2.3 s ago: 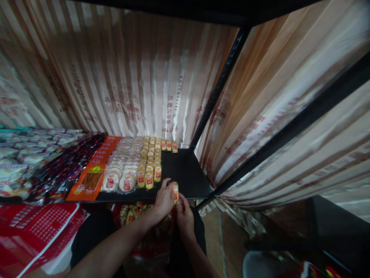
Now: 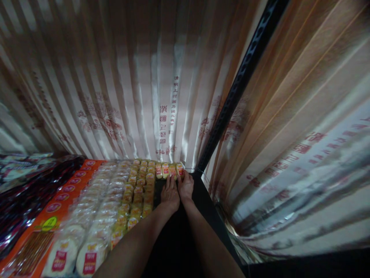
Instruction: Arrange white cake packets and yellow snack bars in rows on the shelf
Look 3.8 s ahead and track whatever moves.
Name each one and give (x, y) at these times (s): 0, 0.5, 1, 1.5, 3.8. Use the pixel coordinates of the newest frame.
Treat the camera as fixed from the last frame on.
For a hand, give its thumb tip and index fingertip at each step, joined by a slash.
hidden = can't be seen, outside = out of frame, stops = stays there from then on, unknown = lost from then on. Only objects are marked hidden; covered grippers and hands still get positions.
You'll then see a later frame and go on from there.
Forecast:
left hand: (174, 189)/(176, 179) (174, 188)/(175, 179) (176, 200)/(177, 192) (171, 260)/(173, 246) outside
right hand: (180, 176)/(183, 170) (181, 176)/(180, 172) (182, 191)/(180, 185) (176, 241)/(170, 227) outside

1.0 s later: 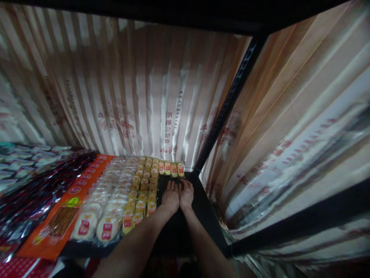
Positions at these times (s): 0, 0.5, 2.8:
left hand: (176, 192)/(177, 186) (170, 235)/(172, 226) outside/(135, 268)
right hand: (182, 185)/(180, 180) (175, 221)/(170, 212) (141, 277)/(134, 275)

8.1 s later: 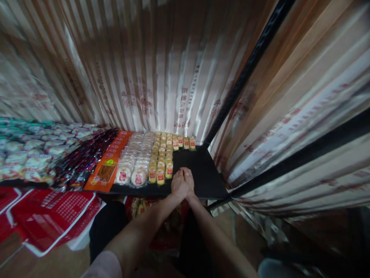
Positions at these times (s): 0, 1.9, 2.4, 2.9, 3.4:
yellow snack packet with red label: hidden hidden (161, 208) (176, 207) (185, 187)

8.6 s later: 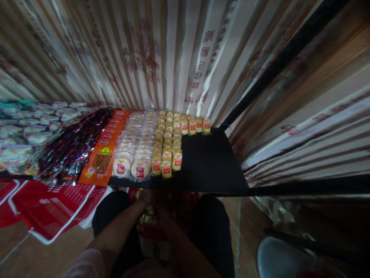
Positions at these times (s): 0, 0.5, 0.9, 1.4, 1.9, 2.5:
yellow snack packet with red label: hidden hidden (170, 200) (185, 205) (203, 181) (207, 158)

